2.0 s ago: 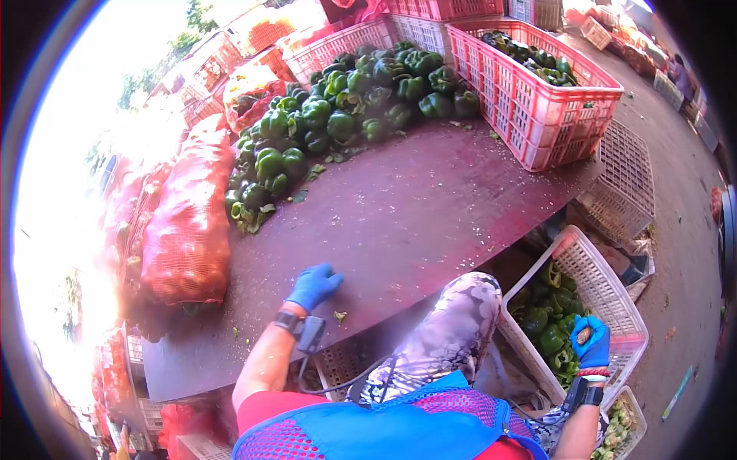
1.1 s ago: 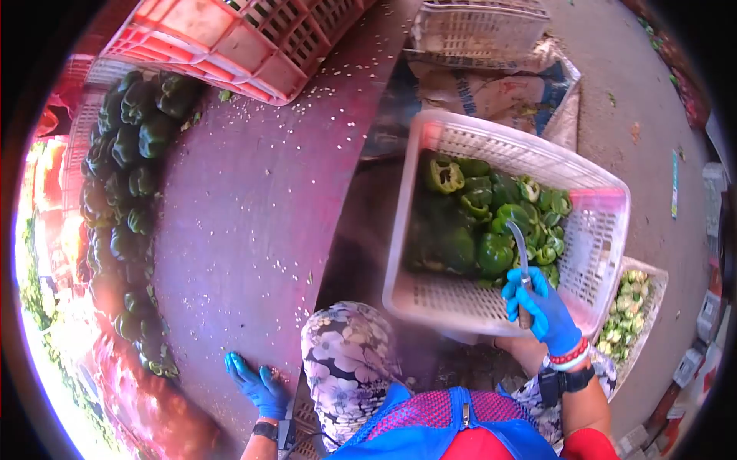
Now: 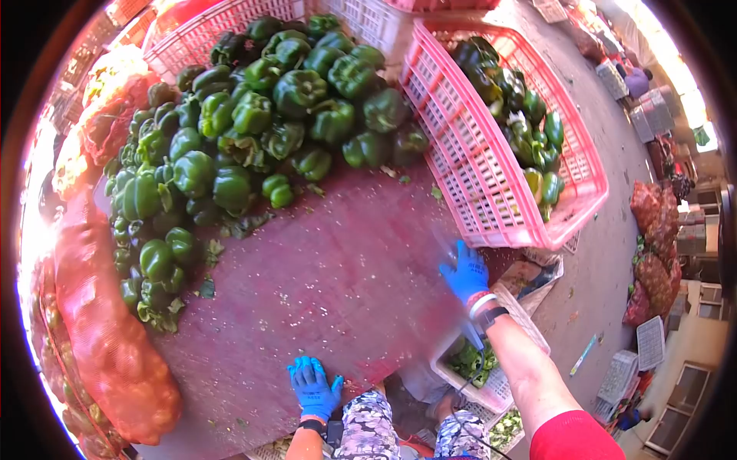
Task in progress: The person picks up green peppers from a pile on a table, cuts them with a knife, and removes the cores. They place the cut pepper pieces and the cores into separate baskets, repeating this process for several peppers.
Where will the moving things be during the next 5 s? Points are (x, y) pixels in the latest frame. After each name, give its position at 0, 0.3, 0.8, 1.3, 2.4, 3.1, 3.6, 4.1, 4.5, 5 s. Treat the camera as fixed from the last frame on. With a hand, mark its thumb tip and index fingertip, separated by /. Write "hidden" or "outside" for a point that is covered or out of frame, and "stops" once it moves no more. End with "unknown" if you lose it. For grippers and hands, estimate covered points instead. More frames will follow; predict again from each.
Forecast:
green pepper with pale blemish: hidden hidden hidden hidden hidden hidden hidden (265, 155) (291, 166) (291, 166)
left hand: (339, 379)/(315, 360) (255, 320)/(228, 320) (247, 311)/(220, 318) (246, 312)/(221, 317) (254, 312)/(220, 319) unknown
right hand: (445, 266)/(459, 245) (383, 169)/(408, 125) (343, 94)/(345, 93) (288, 263)/(287, 244) (242, 84)/(244, 58) (277, 194)/(262, 154) (303, 86)/(325, 73) (274, 207)/(286, 168) (347, 110)/(374, 104) (329, 182)/(334, 155)

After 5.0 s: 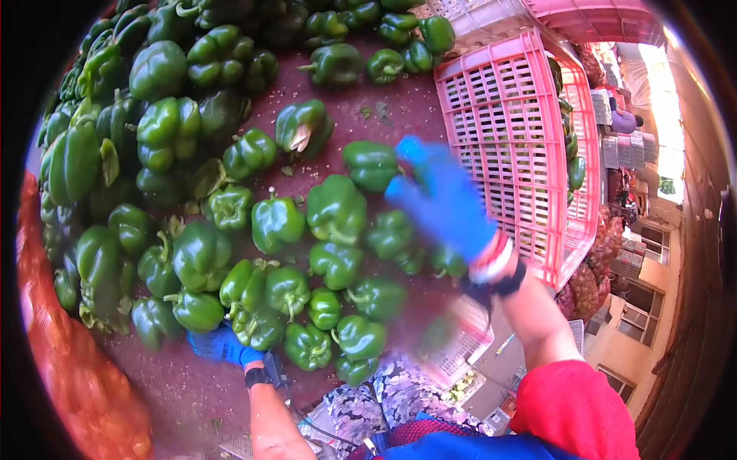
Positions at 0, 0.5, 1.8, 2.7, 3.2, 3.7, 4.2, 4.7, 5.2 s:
long light green pepper: (73, 163) (73, 163) (73, 163) (89, 181) (187, 343) hidden hidden hidden hidden
lobed glossy green pepper: (168, 133) (168, 133) (168, 133) (168, 133) (168, 133) (168, 133) (220, 156) (183, 155) hidden
right hand: (394, 189)/(404, 151) (323, 257)/(323, 208) (382, 127)/(395, 100) (344, 112)/(374, 98) stops

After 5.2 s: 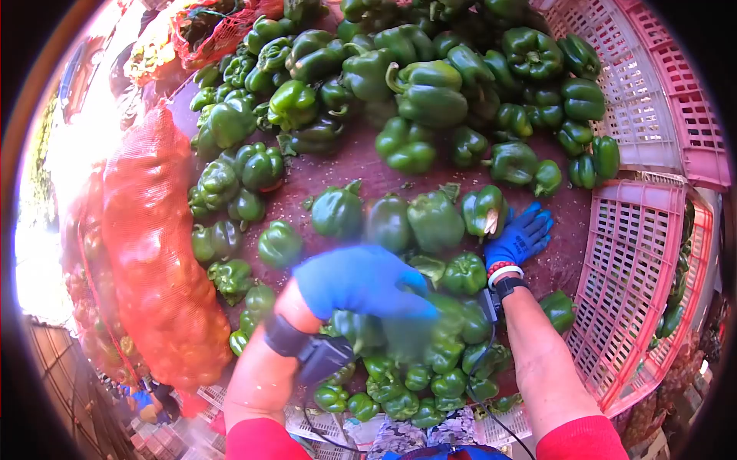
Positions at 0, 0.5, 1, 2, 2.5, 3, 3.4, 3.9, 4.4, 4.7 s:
large green pepper with curved stem: (430, 93) (458, 333) (346, 320) stops
bright lime-green pepper: (293, 105) (293, 105) (293, 105) (298, 295) (323, 272) stops
left hand: (422, 304)/(415, 283) (443, 158)/(438, 121) (378, 322)/(380, 285) (224, 207)/(217, 201) (251, 275)/(233, 251) (319, 395)/(295, 379) (252, 309)/(234, 299) (264, 325)/(246, 318) (242, 275)/(221, 271) (256, 294)/(235, 279)
right hand: (510, 210)/(538, 203) (511, 210)/(539, 205) (509, 210)/(538, 204) (512, 209)/(537, 203) (518, 211)/(538, 203) (524, 210)/(536, 206) (528, 205)/(539, 204) (522, 206)/(539, 199) (518, 212)/(537, 201) (516, 213)/(536, 202)

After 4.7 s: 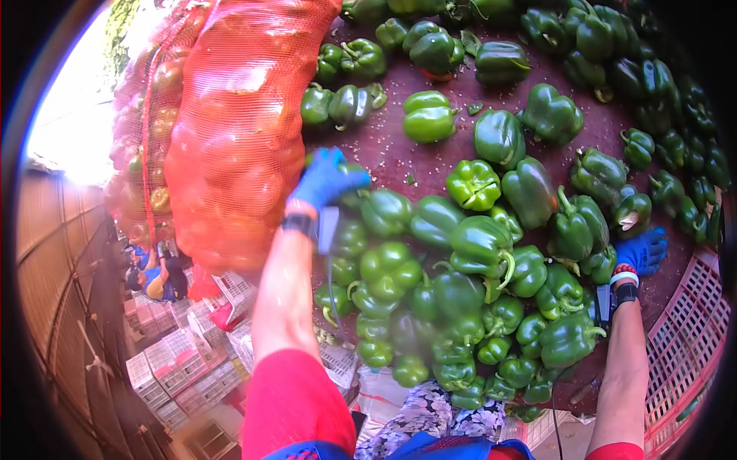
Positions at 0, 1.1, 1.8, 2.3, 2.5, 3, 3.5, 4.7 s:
large green pepper with curved stem: (480, 246) (480, 246) (480, 246) (480, 246) (480, 246) (492, 237) (519, 232) (513, 224)
oblong green pepper: hidden hidden (511, 90) (425, 307) (439, 308) hidden hidden hidden
left hand: (362, 182)/(338, 158) outside (490, 91)/(475, 63) (419, 298)/(411, 257) (453, 277)/(428, 215) (475, 261)/(478, 187) (492, 237)/(533, 201) (481, 232)/(530, 196)

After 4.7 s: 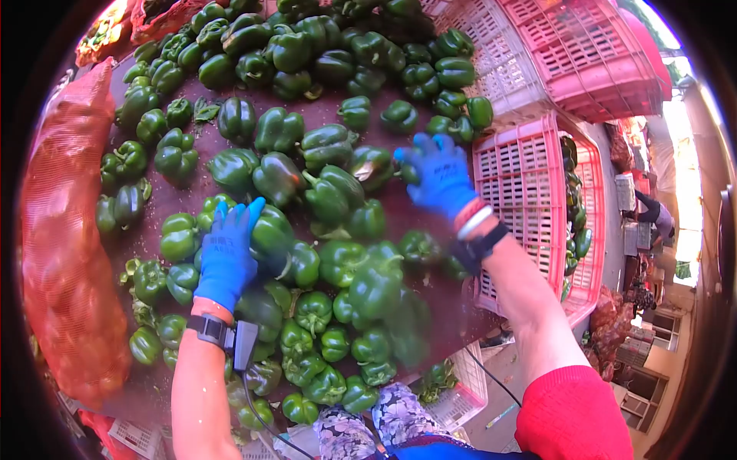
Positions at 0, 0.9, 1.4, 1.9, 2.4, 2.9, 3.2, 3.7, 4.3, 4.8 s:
large green pepper with curved stem: (268, 233) (265, 219) (215, 308) (215, 308) (215, 308) (215, 308) (215, 308) hidden hidden hidden
small green pepper: (299, 408) (299, 408) (299, 408) (293, 389) (293, 390) (293, 390) (293, 390) (293, 390) hidden hidden
left hand: (239, 251)/(258, 201) (252, 238)/(258, 200) (243, 375)/(218, 359) (301, 400)/(278, 383) (264, 422)/(252, 418) (278, 415)/(263, 403) (281, 426)/(265, 415) (310, 413)/(291, 408) (308, 406)/(296, 405) (293, 401)/(285, 399)
right hand: (414, 186)/(402, 155) (429, 222)/(447, 196) (442, 345)/(448, 330) (360, 401)/(359, 383) (402, 363)/(403, 365) (401, 364)/(401, 367) (397, 365)/(400, 365) (409, 412)/(408, 405) (342, 447)/(340, 435) (344, 441)/(340, 430)

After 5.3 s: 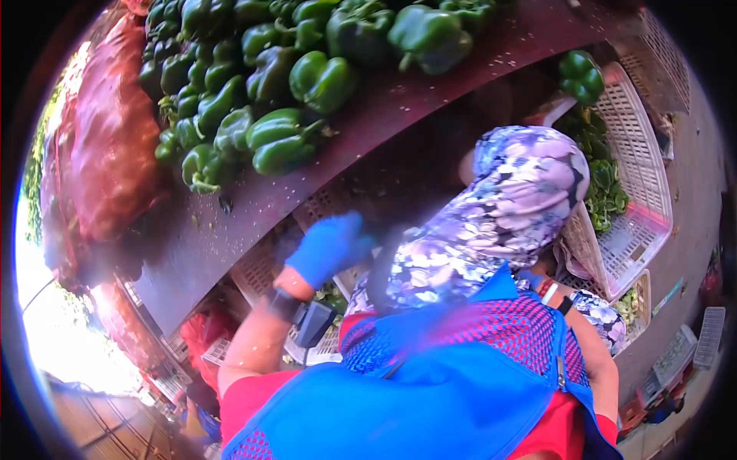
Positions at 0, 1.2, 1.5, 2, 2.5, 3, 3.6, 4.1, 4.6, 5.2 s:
glossy light green pepper: hidden hidden (379, 207) (635, 272) (665, 314) (667, 296) (677, 300) (679, 292) (664, 157) (649, 136)
left hand: (371, 244)/(354, 232) (383, 215)/(394, 205) (348, 207)/(382, 173) (610, 310)/(625, 241) (396, 176)/(392, 180) (393, 194)/(387, 194) (522, 155)/(522, 151) (669, 313)/(688, 268) (673, 172)/(665, 158) (662, 161)/(655, 159)
right hand: (503, 287)/(497, 270) (581, 265)/(585, 246) (597, 277)/(604, 254) (629, 299)/(654, 246) (662, 348)/(668, 307) (673, 323)/(668, 289) (681, 340)/(681, 282) (683, 329)/(686, 285) (688, 124)/(684, 122) unknown

